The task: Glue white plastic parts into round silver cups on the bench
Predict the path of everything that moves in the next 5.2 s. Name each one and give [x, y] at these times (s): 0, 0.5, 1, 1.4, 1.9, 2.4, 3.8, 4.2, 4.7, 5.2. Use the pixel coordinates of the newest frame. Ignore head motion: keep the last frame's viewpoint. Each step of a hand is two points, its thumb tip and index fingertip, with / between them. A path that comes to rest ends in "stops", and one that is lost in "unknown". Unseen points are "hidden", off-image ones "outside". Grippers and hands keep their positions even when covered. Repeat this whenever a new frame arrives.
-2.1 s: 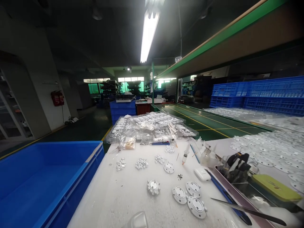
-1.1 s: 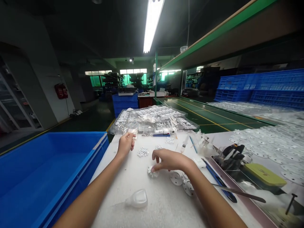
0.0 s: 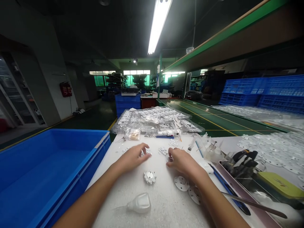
round silver cup: [171, 158] [155, 150] [149, 154] [154, 154] [155, 149] [154, 152] [154, 151] [153, 150] [152, 150] [150, 152]
small white plastic part: hidden hidden hidden [143, 144] [147, 146] [149, 150] hidden hidden hidden hidden
left hand: [149, 156]/[149, 151] [130, 147]/[131, 148] [130, 147]/[133, 146] [143, 142]/[145, 141] [145, 142]/[146, 141] [150, 149]/[149, 147] [152, 148]/[153, 148] [150, 154]/[155, 148] [147, 153]/[154, 147] [147, 154]/[152, 150]
right hand: [170, 163]/[170, 159] [154, 152]/[152, 144] [149, 156]/[148, 149] [149, 155]/[148, 149] [152, 150]/[149, 146] [152, 153]/[149, 148] [152, 151]/[152, 149] [151, 151]/[153, 149] [151, 151]/[153, 149] [149, 155]/[149, 148]

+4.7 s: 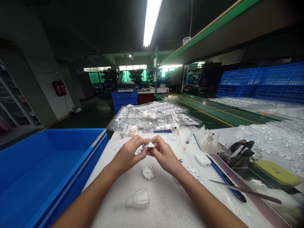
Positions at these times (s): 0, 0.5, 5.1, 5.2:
round silver cup: [149, 146] [147, 148] [134, 138] [133, 137]
left hand: [145, 149]/[151, 143] [145, 150]/[149, 145] [134, 134]/[132, 133] [133, 135]/[131, 133]

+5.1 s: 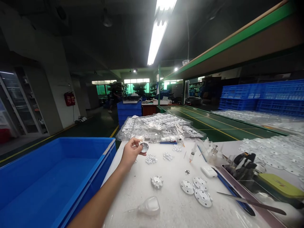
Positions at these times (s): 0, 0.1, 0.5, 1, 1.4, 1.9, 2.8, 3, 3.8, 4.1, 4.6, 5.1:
round silver cup: [144, 147] [143, 147] [141, 145] [141, 145] [152, 155] [156, 160] [156, 160] [147, 152] [145, 151] [144, 151] [147, 153] [153, 158]
translucent glue bottle: [150, 206] [150, 206] [148, 209] [166, 153] [179, 150] [180, 155] [184, 154] [187, 145] [163, 165] stops
left hand: [144, 144]/[142, 143] [144, 145]/[141, 143] [140, 146]/[142, 143] [141, 143]/[138, 144] [153, 152]/[150, 154] [156, 156]/[154, 157] [155, 157]/[153, 157] [147, 151]/[145, 150] [145, 150]/[144, 149] [145, 150]/[143, 148] [148, 152]/[145, 151] [154, 157]/[151, 156]

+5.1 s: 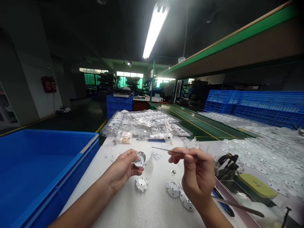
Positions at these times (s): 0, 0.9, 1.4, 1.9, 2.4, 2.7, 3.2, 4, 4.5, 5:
round silver cup: [140, 159] [142, 163] [142, 162] [142, 163] [144, 163] [147, 161] [144, 212] [163, 175] [156, 168] [155, 164]
thin metal rod: [164, 149] [165, 150] [216, 143] [206, 146] hidden hidden hidden hidden hidden hidden
small white plastic part: hidden hidden hidden hidden hidden hidden hidden hidden [150, 154] [155, 160]
left hand: [141, 157]/[138, 155] [144, 161]/[139, 160] [143, 161]/[140, 159] [144, 161]/[140, 160] [143, 161]/[142, 158] [143, 161]/[144, 156] [142, 149]/[142, 151] unknown
right hand: [188, 155]/[187, 152] [183, 147]/[180, 147] [223, 139]/[222, 139] [208, 141]/[207, 141] [179, 148]/[184, 140] [150, 165]/[149, 163] [155, 213]/[147, 202] [169, 175]/[170, 172] [164, 167]/[163, 166] [160, 165]/[158, 164]

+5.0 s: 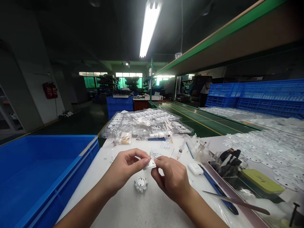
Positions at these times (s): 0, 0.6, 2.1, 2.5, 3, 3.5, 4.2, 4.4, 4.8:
round silver cup: [150, 164] [150, 165] [147, 164] [144, 159] [138, 152] [135, 154] [145, 166] stops
translucent glue bottle: hidden hidden hidden hidden [148, 165] [174, 146] [173, 163] stops
left hand: [150, 159]/[150, 162] [148, 158]/[148, 164] [147, 169]/[149, 164] [142, 163]/[146, 159] [137, 155]/[138, 151] [137, 151]/[131, 151] [147, 164]/[142, 162] stops
right hand: [156, 165]/[153, 164] [156, 164]/[154, 165] [154, 166]/[153, 169] [154, 164]/[156, 155] [149, 166]/[150, 161] [173, 145]/[173, 140] [171, 158]/[172, 155] stops

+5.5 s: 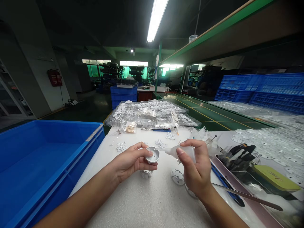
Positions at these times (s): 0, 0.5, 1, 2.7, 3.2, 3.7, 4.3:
round silver cup: [152, 155] [138, 139] [140, 140] [151, 154] [152, 155] [155, 158] [151, 152]
translucent glue bottle: [184, 153] [167, 142] [157, 158] stops
thin metal rod: hidden hidden hidden [168, 146] [238, 131] [220, 137] hidden
left hand: [155, 153]/[149, 151] [140, 138]/[135, 135] [142, 140]/[137, 136] [154, 152]/[147, 149] [154, 153]/[148, 149] [156, 156]/[149, 151] [154, 149]/[147, 147]
right hand: [181, 149]/[182, 146] [164, 143]/[172, 140] [182, 138]/[185, 137] [176, 147]/[179, 144] [244, 128]/[251, 128] [228, 132]/[229, 132] [176, 143]/[174, 137]

